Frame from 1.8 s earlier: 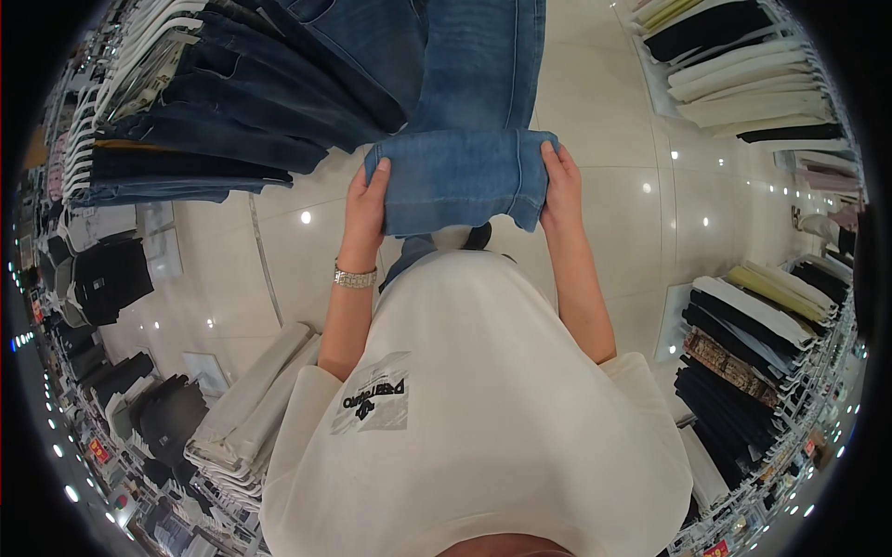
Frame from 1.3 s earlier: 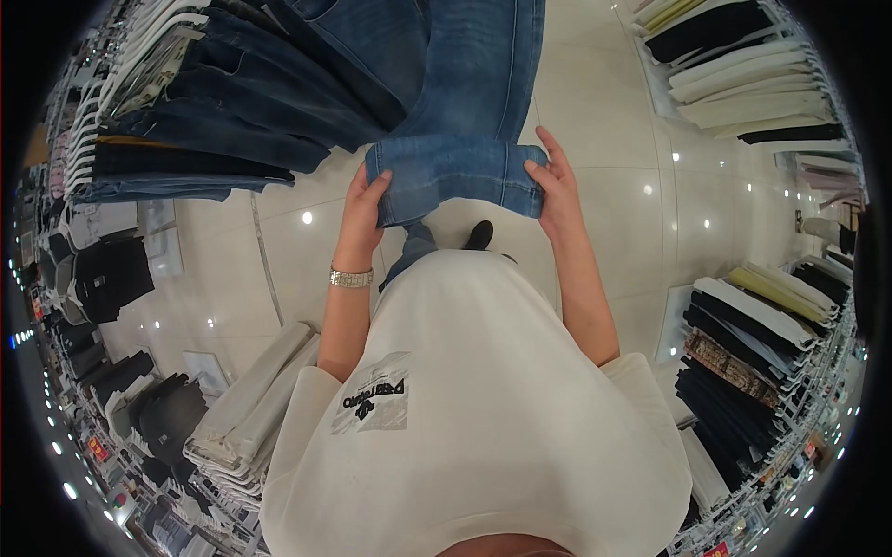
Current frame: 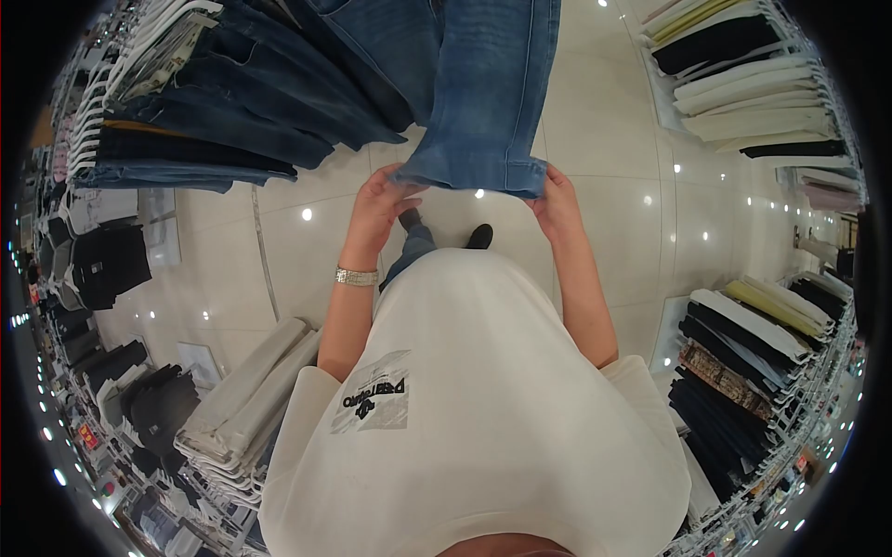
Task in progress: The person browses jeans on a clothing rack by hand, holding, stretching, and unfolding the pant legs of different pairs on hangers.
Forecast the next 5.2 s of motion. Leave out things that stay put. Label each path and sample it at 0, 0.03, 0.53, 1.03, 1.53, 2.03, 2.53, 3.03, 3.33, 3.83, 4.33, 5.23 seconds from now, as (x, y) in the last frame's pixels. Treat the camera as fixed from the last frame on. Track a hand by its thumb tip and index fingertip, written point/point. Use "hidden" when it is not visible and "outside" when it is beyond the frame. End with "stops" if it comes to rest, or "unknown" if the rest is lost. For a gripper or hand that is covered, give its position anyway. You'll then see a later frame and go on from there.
medium-blue jeans on white hanger: (485, 70) (485, 69) (487, 67) (488, 66) (484, 68) (456, 35) (430, 25) (417, 34) (404, 43) (402, 54) outside (387, 54)
left hand: (403, 180)/(407, 170) (404, 178)/(408, 174) (384, 167)/(392, 178) (362, 159)/(391, 172) (405, 199)/(409, 190) (371, 189)/(377, 183) (313, 67)/(316, 55) (340, 26)/(330, 18) (320, 40)/(317, 38) (309, 53)/(305, 59) (403, 28)/(405, 17) (476, 105)/(472, 106)
right hand: (535, 167)/(526, 158) (535, 167)/(526, 161) (541, 162)/(532, 173) (535, 180)/(529, 173) (534, 201)/(516, 180) (526, 136)/(524, 126) (497, 8)/(505, 5) (483, 41)/(482, 45) (487, 49)/(482, 56) (514, 6)/outside (483, 55)/(485, 49) (486, 105)/(486, 100)

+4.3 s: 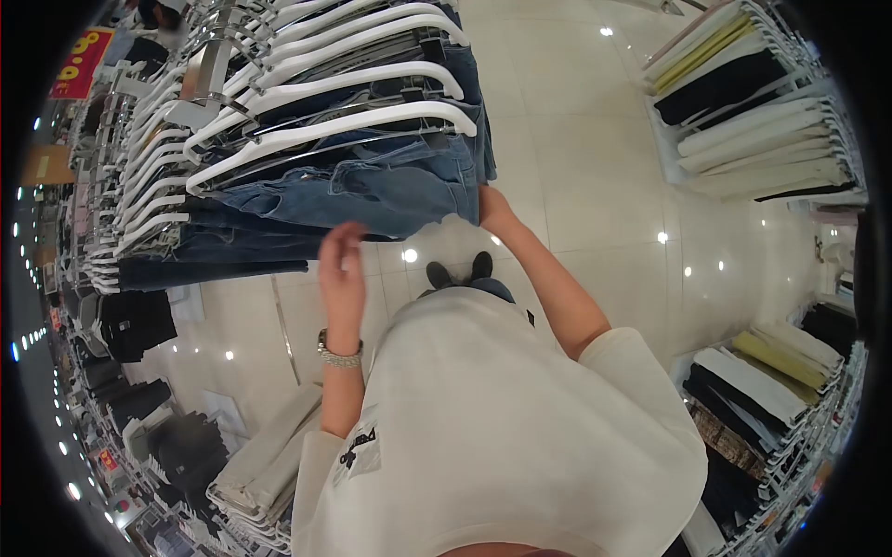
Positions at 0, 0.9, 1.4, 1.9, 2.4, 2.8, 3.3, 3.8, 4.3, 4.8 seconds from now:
medium-blue jeans on white hanger: (374, 195) (364, 201) (338, 207) (341, 212) (336, 221) (337, 209) (380, 185) (377, 182) (402, 191) (396, 208)
faded blue jeans on white hanger: hidden hidden (441, 129) (450, 144) (454, 153) (461, 158) (475, 220) (491, 233) (512, 246) (499, 276)
dark navy jeans on white hanger: (362, 104) (381, 110) (346, 135) (344, 138) (337, 148) (343, 128) (386, 91) (359, 90) hidden hidden
left hand: (355, 242)/(356, 225) (453, 253)/(450, 252) (418, 266)/(417, 266) (408, 265)/(406, 260) (391, 274)/(393, 265) (415, 276)/(405, 269) (419, 246)/(420, 228) (467, 271)/(472, 258) (487, 299)/(508, 297) (469, 289)/(497, 285)
right hand: (455, 204)/(459, 191) (462, 252)/(464, 241) (461, 154)/(477, 140) (479, 166)/(476, 165) (480, 181)/(480, 177) (466, 233)/(471, 227) (478, 264)/(481, 260) (519, 293)/(499, 285) (533, 300)/(506, 293) (513, 331)/(487, 322)

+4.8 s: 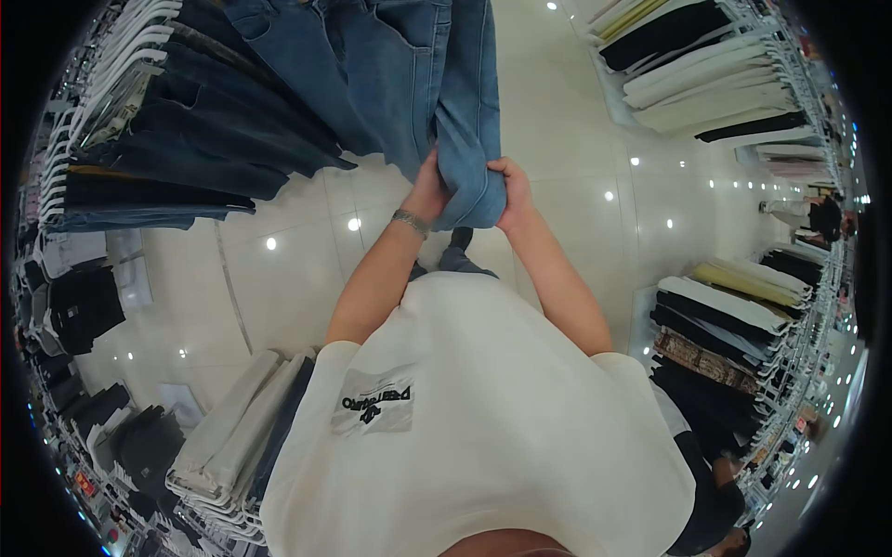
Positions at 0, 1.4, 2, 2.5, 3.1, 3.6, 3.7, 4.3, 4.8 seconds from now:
faded blue jeans on white hanger: (470, 118) (443, 157) (449, 161) (453, 166) (449, 174) (440, 180) (435, 177) (425, 181) (423, 182)
left hand: (437, 141)/(464, 145) (416, 246)/(416, 250) (395, 227)/(404, 230) (396, 216)/(406, 220) (382, 205)/(401, 206) (383, 220)/(399, 221) (365, 209)/(385, 209) (357, 228)/(379, 224) (359, 232)/(371, 229)
right hand: (492, 161)/(462, 160) (452, 234)/(451, 236) (477, 216)/(465, 219) (500, 210)/(485, 209) (477, 226)/(468, 223) (512, 206)/(485, 192) (495, 215)/(470, 203) (491, 205)/(465, 195) (470, 223)/(461, 213)

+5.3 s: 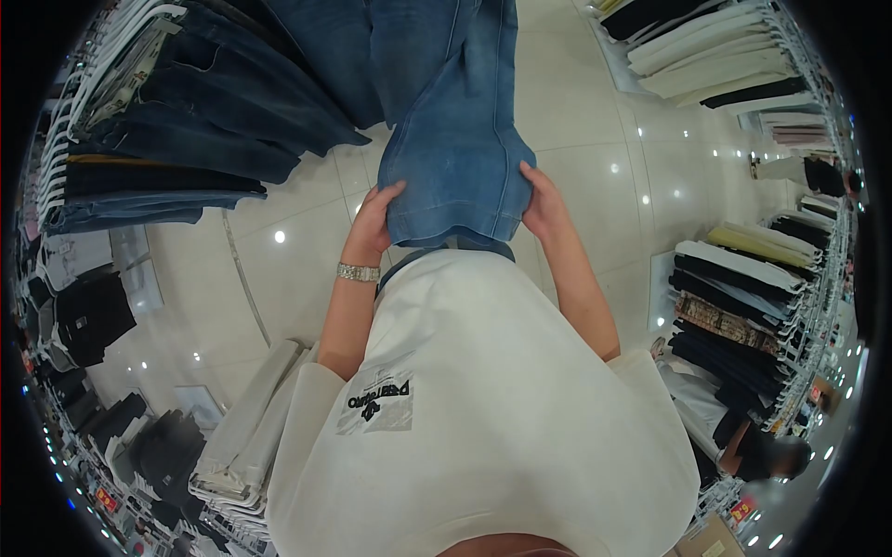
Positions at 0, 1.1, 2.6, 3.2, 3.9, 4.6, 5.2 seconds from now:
medium-blue jeans on white hanger: (383, 50) (383, 50) (383, 50) (330, 16) (321, 39) (337, 63) (346, 23)
faded blue jeans on white hanger: (464, 125) (459, 112) (485, 44) outside outside outside outside
dark navy jeans on white hanger: hidden hidden outside outside outside (369, 36) (372, 12)
left hand: (402, 182)/(411, 178) (399, 187)/(405, 184) (442, 112)/(442, 111) (475, 29)/(469, 29) (449, 44)/(439, 46) (458, 101)/(454, 106) (549, 24)/(545, 20)
right hand: (523, 163)/(507, 159) (503, 180)/(493, 177) (524, 152)/(524, 155) outside outside (442, 20)/(441, 21) (460, 46)/(453, 42)

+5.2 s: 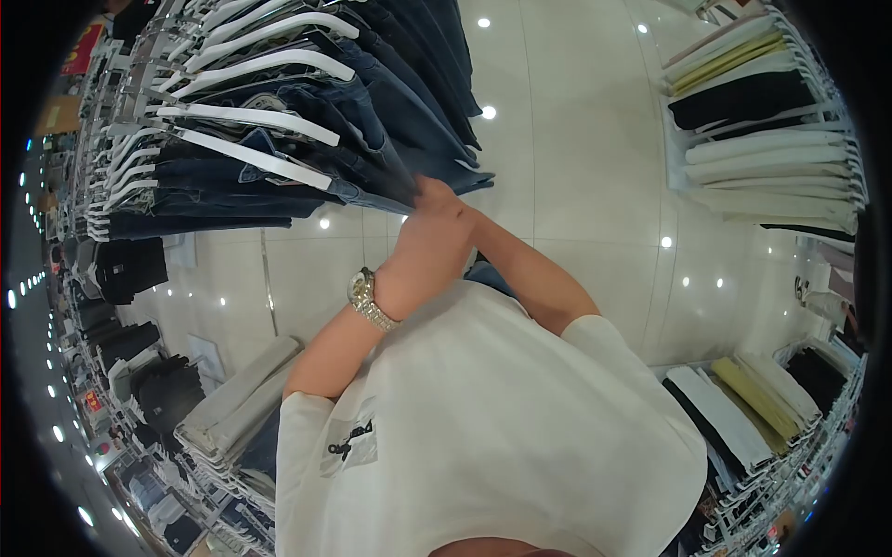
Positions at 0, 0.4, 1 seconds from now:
medium-blue jeans on white hanger: (300, 174) (306, 190) (299, 202)
faded blue jeans on white hanger: (362, 128) (349, 133) (359, 106)
dark navy jeans on white hanger: (328, 156) (303, 158) (310, 174)
left hand: (465, 232)/(466, 223) (419, 194)/(416, 194) (380, 187)/(371, 166)
right hand: (412, 199)/(413, 187) (414, 211)/(413, 205) (390, 138)/(400, 137)

